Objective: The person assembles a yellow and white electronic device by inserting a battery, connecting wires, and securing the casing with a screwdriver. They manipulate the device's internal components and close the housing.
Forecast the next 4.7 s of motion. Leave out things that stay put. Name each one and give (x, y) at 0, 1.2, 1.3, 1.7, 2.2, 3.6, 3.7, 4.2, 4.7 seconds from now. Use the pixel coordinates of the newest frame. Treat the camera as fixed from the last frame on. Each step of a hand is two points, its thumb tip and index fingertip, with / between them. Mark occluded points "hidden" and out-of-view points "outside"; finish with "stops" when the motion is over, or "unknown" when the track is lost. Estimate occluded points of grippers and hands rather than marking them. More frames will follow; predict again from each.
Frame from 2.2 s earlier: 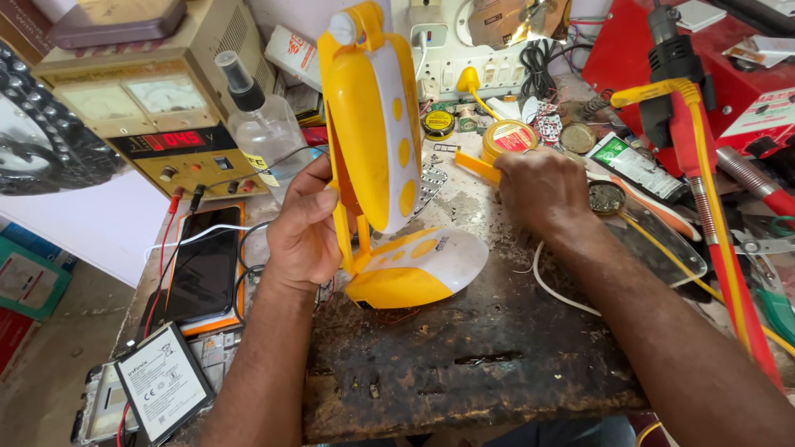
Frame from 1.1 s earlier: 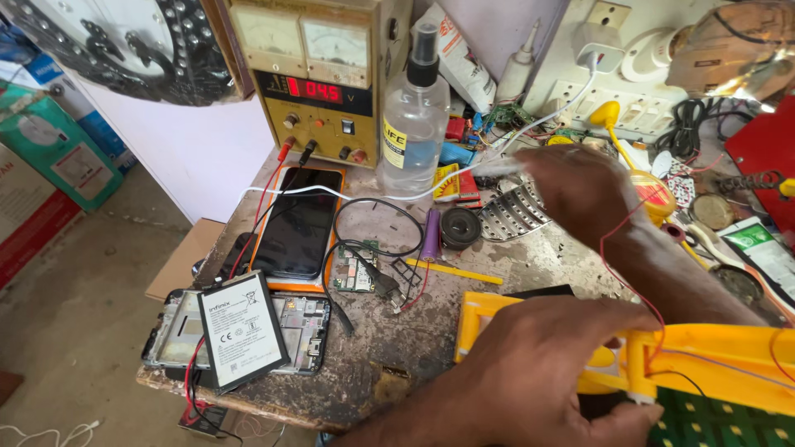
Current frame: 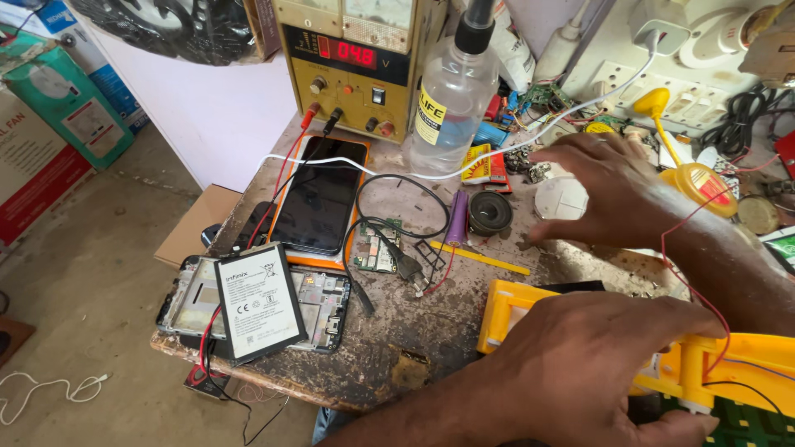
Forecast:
yellow and white folding lamp: (671, 363) (657, 274) (617, 249) (536, 213) (551, 217) (583, 273) (590, 277) (585, 277) (580, 273)
black rectangular battery: (574, 287) (574, 287) (574, 287) (574, 287) (612, 299) (771, 369) (753, 378) (743, 381) (635, 291)
left hand: (692, 429)/(686, 344) (617, 267)/(610, 207) (590, 206)/(579, 163) (509, 132)/(513, 115) (502, 141)/(535, 155) (526, 221)/(557, 234) (531, 224)/(568, 238) (530, 223)/(572, 231) (527, 218)/(577, 219)
right hand: (532, 241)/(527, 167) (566, 164)/(571, 148) (616, 145)/(599, 136) (572, 334)/(587, 275) (660, 270)/(683, 238) (774, 336)/outside (748, 337)/outside (718, 333)/(776, 283) (686, 347)/(767, 311)

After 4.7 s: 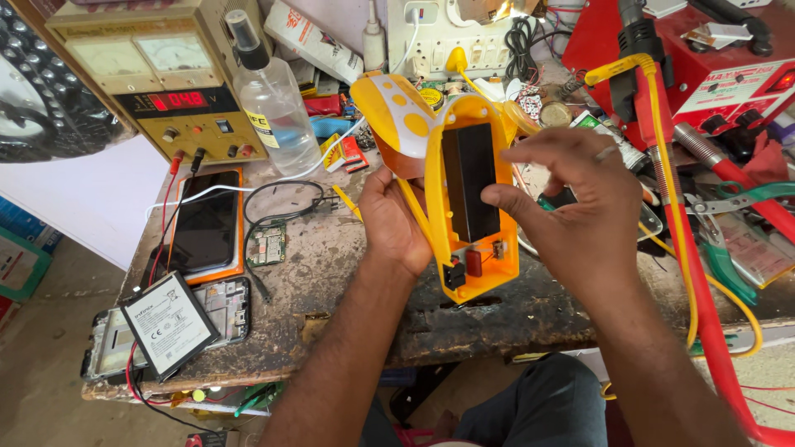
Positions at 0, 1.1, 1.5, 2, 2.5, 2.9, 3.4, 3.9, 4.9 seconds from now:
yellow and white folding lamp: (441, 186) (483, 182) (472, 185) (509, 213) (509, 231) (490, 201) (507, 190) (503, 130) (424, 183)
black rectangular battery: (473, 181) (502, 189) (514, 192) (548, 250) hidden hidden hidden (516, 87) (410, 164)
left hand: (389, 161)/(421, 147) (409, 165)/(435, 168) (407, 169)/(438, 169) (469, 166)/(501, 194) (487, 180)/(513, 183) (453, 159)/(471, 150) (443, 163)/(477, 161) (447, 170)/(471, 130) (395, 180)/(410, 141)
right hand: (486, 193)/(514, 149) (488, 223)/(536, 140) (484, 230)/(521, 156) (487, 54)/(459, 72) (429, 96)/(412, 106) (663, 134)/(550, 134) (516, 263)/(576, 150) (566, 182)/(541, 57) (465, 208)/(423, 141)

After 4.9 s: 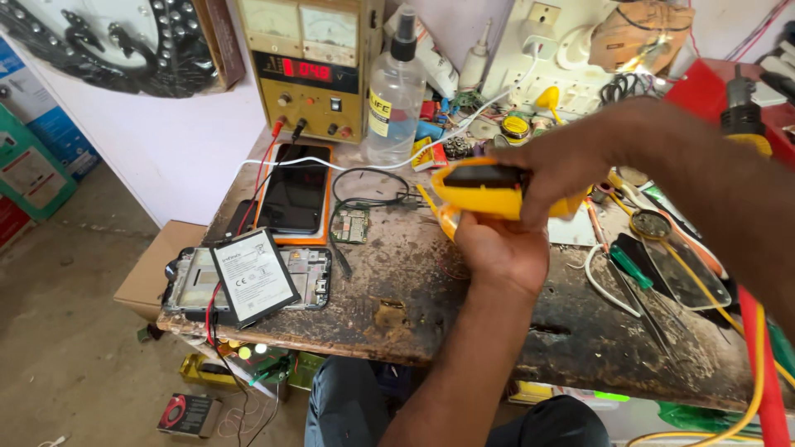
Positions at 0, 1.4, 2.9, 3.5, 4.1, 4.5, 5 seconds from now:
yellow and white folding lamp: (491, 199) (517, 270) (514, 269) (516, 268) (507, 287) (503, 288) (493, 291)
black rectangular battery: (482, 178) (495, 249) (495, 252) (500, 250) hidden hidden hidden
white plastic cover plate: (570, 227) (570, 227) (665, 158) (614, 152) (516, 231) (515, 238) (512, 230)
left hand: (461, 189)/(486, 156) (479, 302)/(499, 216) (468, 298)/(490, 233) (476, 295)/(481, 206) (481, 293)/(469, 174) (479, 296)/(471, 173) (483, 249)/(490, 214)
right hand: (533, 231)/(496, 159) (565, 222)/(566, 192) (705, 198)/(657, 185) (657, 220)/(622, 188) (547, 305)/(539, 238) (545, 308)/(532, 248) (516, 317)/(514, 253)

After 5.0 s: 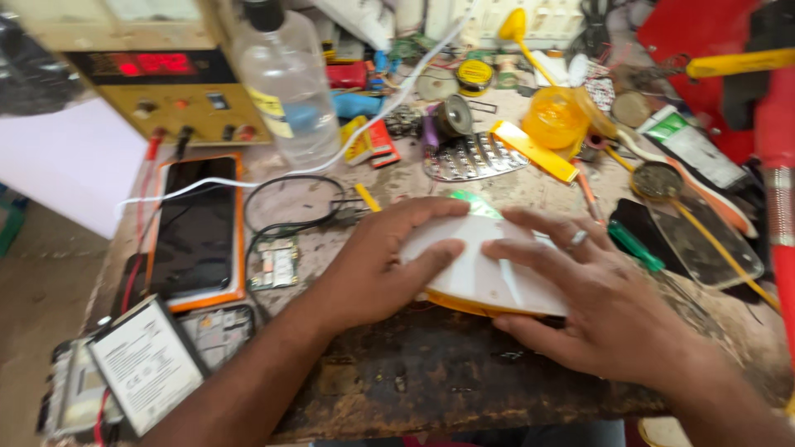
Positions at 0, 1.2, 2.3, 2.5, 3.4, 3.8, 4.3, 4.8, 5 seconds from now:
yellow and white folding lamp: (478, 303) (462, 285) (455, 285) (455, 285) (452, 287) (449, 290) (441, 288) (451, 282) (456, 279)
white plastic cover plate: (484, 264) (459, 265) (452, 268) (453, 267) (451, 272) (446, 276) (438, 273) (448, 266) (454, 261)
green-handled screwdriver: (636, 246) (623, 183) (660, 182) (661, 181) (541, 193) (652, 164) (635, 177) (619, 186) (592, 204)
left hand: (459, 256)/(462, 206) (420, 327)/(431, 211) (420, 331)/(427, 210) (420, 330)/(428, 211) (414, 330)/(423, 214) (408, 331)/(416, 216) (404, 327)/(410, 215) (418, 324)/(418, 210) (419, 322)/(418, 208)
right hand: (509, 326)/(497, 251) (585, 189)/(586, 176) (628, 185)/(610, 182) (629, 186)/(611, 182) (523, 203)/(504, 184) (612, 179)/(604, 171) (605, 200)/(605, 191) (570, 206)/(559, 201) (550, 231)/(540, 225)

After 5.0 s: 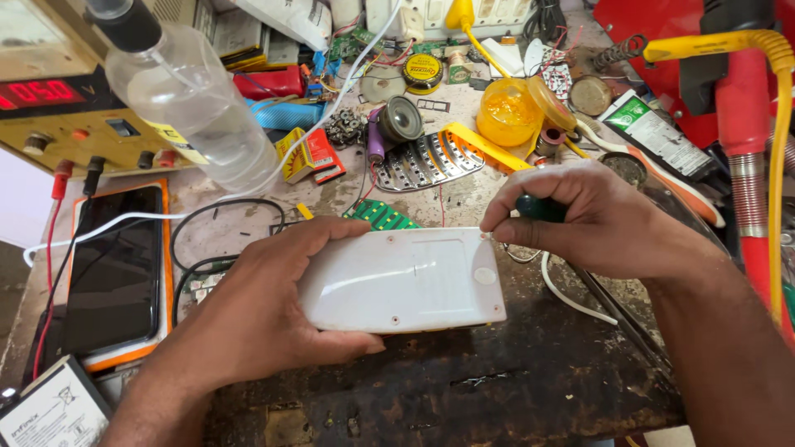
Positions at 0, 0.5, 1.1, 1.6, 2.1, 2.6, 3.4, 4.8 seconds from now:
yellow and white folding lamp: (404, 300) (408, 307) (406, 303) (406, 300) (408, 301) (408, 302) (408, 304) (412, 317)
green-handled screwdriver: (539, 209) (533, 214) (534, 212) (563, 161) (575, 171) (565, 170) (559, 178) (560, 163)
right hand: (500, 239)/(491, 232) (490, 239)/(484, 234) (487, 244)/(490, 240) (545, 188)/(510, 137) (547, 199)/(604, 108) (536, 202)/(577, 106) (528, 205)/(564, 115) (539, 179)/(538, 86)

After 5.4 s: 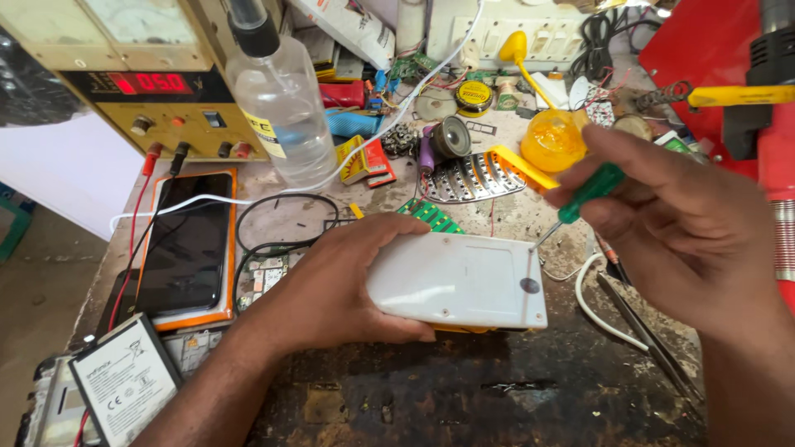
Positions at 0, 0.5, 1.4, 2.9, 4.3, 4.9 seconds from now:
yellow and white folding lamp: (460, 319) (455, 317) (456, 320) (454, 297) stops
white plastic cover plate: (457, 281) (453, 279) (453, 274) (445, 254) (433, 261) (444, 258)
green-handled screwdriver: (589, 194) (580, 207) hidden (572, 276) (538, 271) (545, 275)
left hand: (422, 340)/(419, 227) (421, 340)/(420, 227) (423, 339)/(417, 230) (422, 311)/(410, 209) (411, 319)/(403, 214) (420, 320)/(413, 212)
right hand: (601, 215)/(595, 146) (572, 231)/(589, 172) outside (540, 276)/(535, 261) (522, 291)/(523, 279) (530, 293)/(524, 279)

